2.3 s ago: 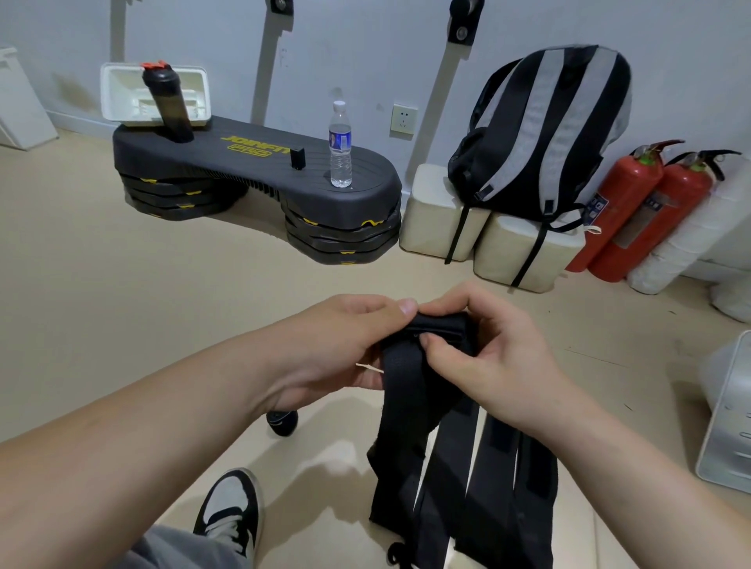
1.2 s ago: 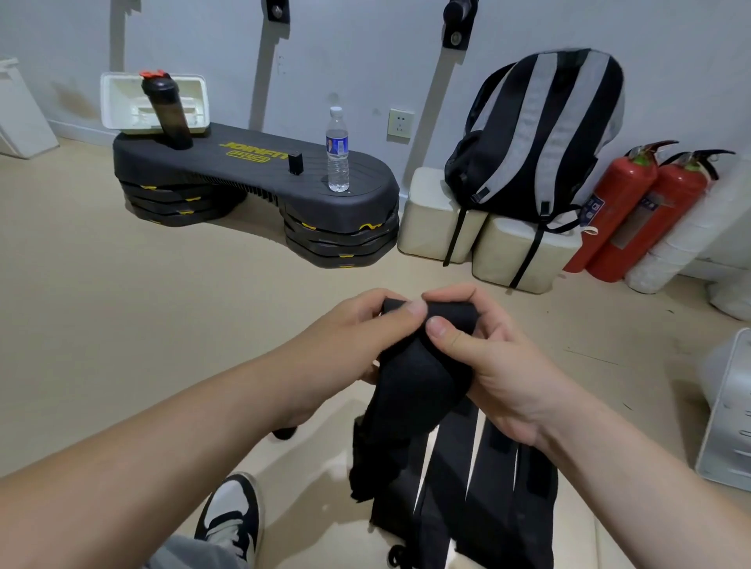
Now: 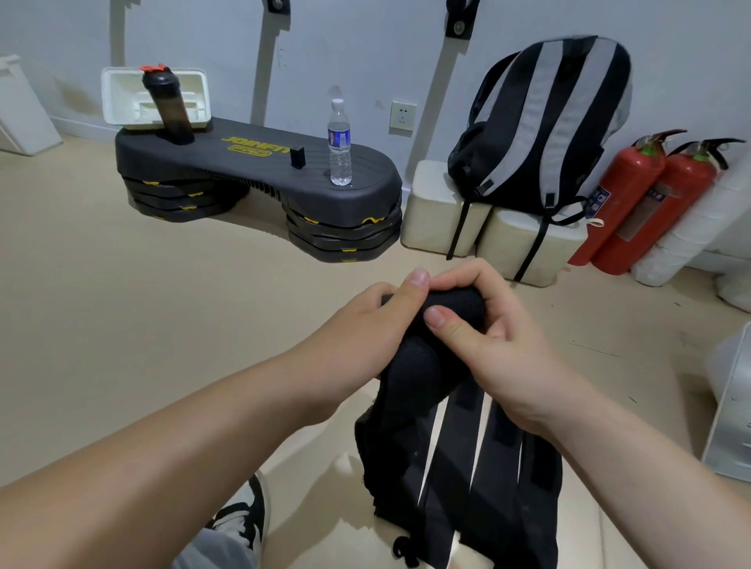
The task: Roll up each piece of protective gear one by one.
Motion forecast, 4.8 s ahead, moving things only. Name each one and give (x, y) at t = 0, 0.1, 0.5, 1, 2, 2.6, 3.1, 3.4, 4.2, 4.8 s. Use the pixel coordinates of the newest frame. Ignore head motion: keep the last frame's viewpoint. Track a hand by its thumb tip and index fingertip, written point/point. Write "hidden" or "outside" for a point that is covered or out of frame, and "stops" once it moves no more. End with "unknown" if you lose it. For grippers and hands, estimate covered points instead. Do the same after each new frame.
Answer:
black wrist wrap with white logo: (422, 352) (424, 354) (433, 349) (420, 342) (431, 359) (430, 377) (440, 370) (441, 345) (413, 351) (426, 334)
left hand: (426, 266)/(431, 306) (426, 268)/(430, 310) (443, 289)/(426, 275) (424, 257)/(458, 288) (433, 253)/(438, 284) (445, 316)/(446, 271) (435, 258)/(430, 281) (437, 281)/(428, 262) (406, 242)/(428, 280) (444, 306)/(434, 267)
right hand: (422, 309)/(430, 294) (428, 307)/(429, 289) (462, 259)/(399, 283) (433, 304)/(425, 272) (428, 307)/(434, 277) (460, 260)/(404, 281) (430, 324)/(434, 275) (445, 279)/(410, 278) (420, 297)/(409, 288) (451, 270)/(401, 286)

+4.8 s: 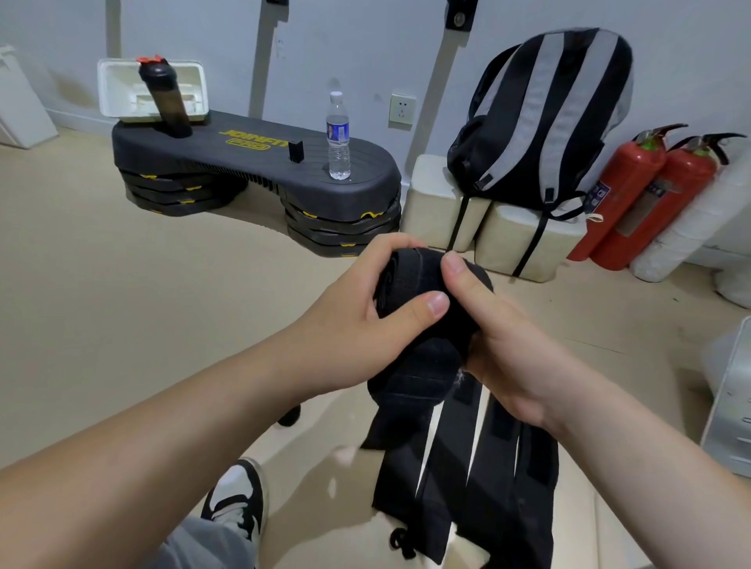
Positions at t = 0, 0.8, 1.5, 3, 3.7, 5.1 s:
black wrist wrap with white logo: (422, 326) (439, 309) (424, 308) (428, 304) (414, 334) (348, 428)
left hand: (440, 297)/(431, 259) (426, 311)/(405, 324) (432, 273)/(434, 297) (418, 265)/(413, 341) (411, 381)/(405, 335) (354, 437)/(331, 422)
right hand: (447, 262)/(398, 278) (448, 276)/(455, 263) (430, 338)/(428, 252) (405, 346)/(435, 287) (413, 400)/(408, 309) (384, 444)/(399, 403)

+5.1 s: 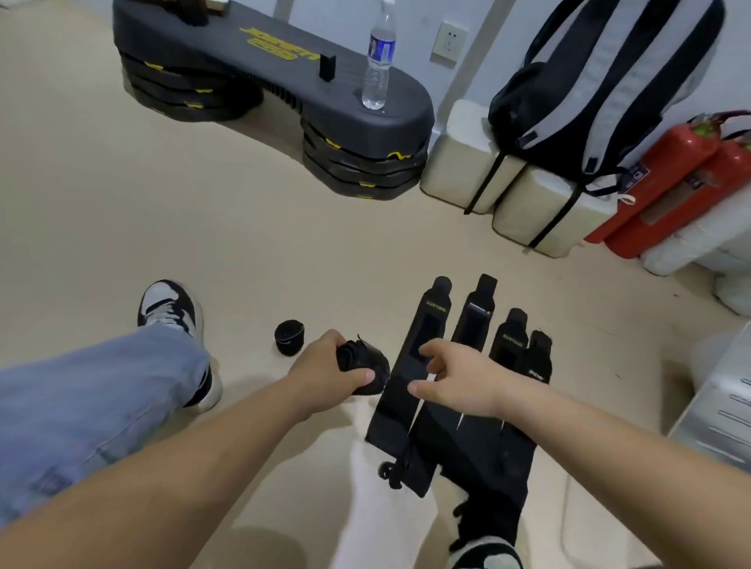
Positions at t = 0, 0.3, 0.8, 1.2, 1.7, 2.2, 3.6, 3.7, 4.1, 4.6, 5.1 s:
black wrist wrap with white logo: (364, 365) (324, 369) (302, 361) (296, 375) stops
black wrist wrap with yellow logo: (415, 358) (415, 358) (415, 358) (415, 358) (434, 349) (427, 345) (522, 302) (531, 287) (496, 284) (479, 299) (500, 270)
left hand: (372, 373)/(349, 356) (330, 381)/(314, 359) (303, 373)/(286, 353) (358, 385)/(358, 381) (395, 413)/(381, 404) (401, 393)/(402, 397) (483, 302)/(472, 264) (495, 338)/(492, 292) (485, 252)/(487, 258) (462, 230)/(468, 237) (468, 228)/(480, 236)
right hand: (407, 384)/(420, 348) (347, 372)/(356, 356) (373, 401)/(375, 410) (400, 403)/(403, 401) (421, 415)/(421, 406) (407, 391)/(397, 406) (481, 287)/(473, 290) (483, 284)/(473, 286) (536, 217)/(507, 260) (551, 215)/(497, 240) (520, 247)/(499, 248)

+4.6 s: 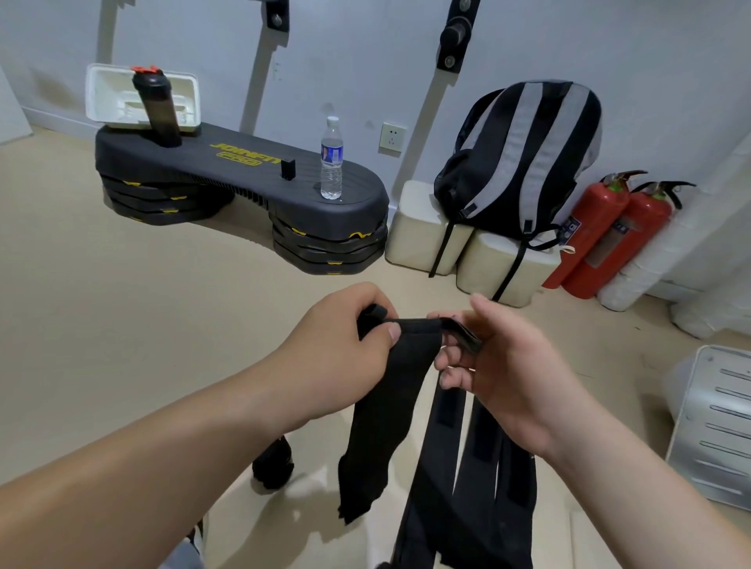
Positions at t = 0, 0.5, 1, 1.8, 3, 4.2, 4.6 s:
black wrist wrap with yellow logo: (390, 399) (398, 376) (392, 405) (401, 398) (407, 410) (408, 408) (425, 388)
left hand: (390, 324)/(394, 331) (394, 323)/(403, 331) (405, 321)/(396, 291) (412, 315)/(394, 323) (406, 346)/(406, 346) (427, 332)/(428, 332) (423, 329)/(430, 327)
right hand: (461, 303)/(423, 327) (436, 337)/(425, 335) (429, 330)/(416, 343) (427, 327)/(415, 332) (420, 347)/(413, 351) (442, 335)/(425, 321) (444, 307)/(432, 325)

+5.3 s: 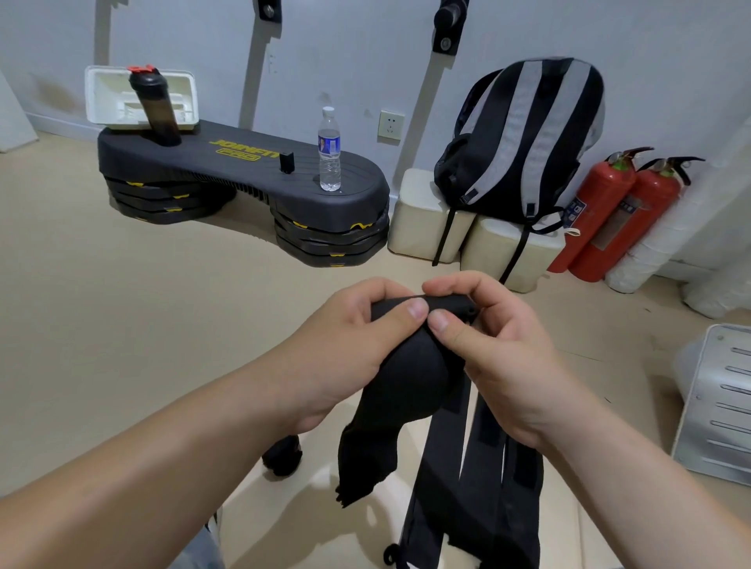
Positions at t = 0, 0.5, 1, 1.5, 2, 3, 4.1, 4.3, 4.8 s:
black wrist wrap with yellow logo: (411, 370) (418, 369) (410, 366) (405, 377) (412, 365) (410, 367) (403, 353) (418, 361) (404, 345)
left hand: (421, 305)/(427, 315) (419, 325)/(418, 297) (415, 294)/(420, 306) (421, 319)/(432, 299) (423, 283)/(424, 298) (423, 300)/(414, 295) (425, 291)/(412, 283) (436, 299)/(422, 290) (422, 354)/(410, 294)
right hand: (436, 318)/(428, 291) (437, 300)/(421, 307) (420, 315)/(415, 272) (439, 283)/(392, 308) (426, 321)/(426, 292) (427, 328)/(415, 281) (435, 283)/(389, 292) (450, 277)/(395, 298) (410, 309)/(401, 298)

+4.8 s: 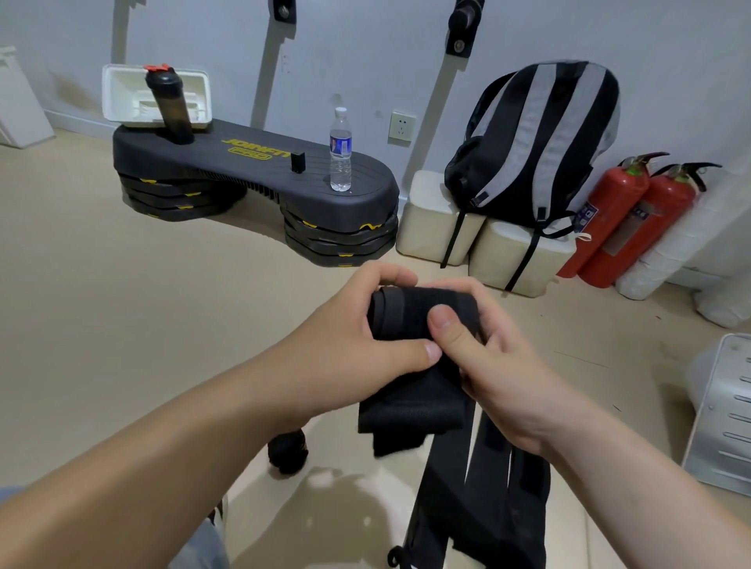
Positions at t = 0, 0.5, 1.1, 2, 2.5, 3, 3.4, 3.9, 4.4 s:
black wrist wrap with yellow logo: (419, 346) (421, 339) (432, 330) (437, 328) (421, 340) (430, 336) (432, 317) (437, 310) (438, 302)
left hand: (437, 355)/(425, 295) (433, 285)/(422, 308) (400, 265)/(395, 291) (403, 284)/(399, 323) (406, 275)/(407, 304) (442, 307)/(429, 298) (441, 317)/(403, 273) (414, 338)/(398, 345) (369, 281)/(397, 300)
right hand: (426, 310)/(416, 299) (429, 320)/(429, 275) (467, 276)/(418, 297) (454, 290)/(448, 282) (425, 347)/(414, 282) (463, 271)/(398, 298) (456, 274)/(413, 296) (465, 274)/(418, 298) (433, 330)/(442, 276)

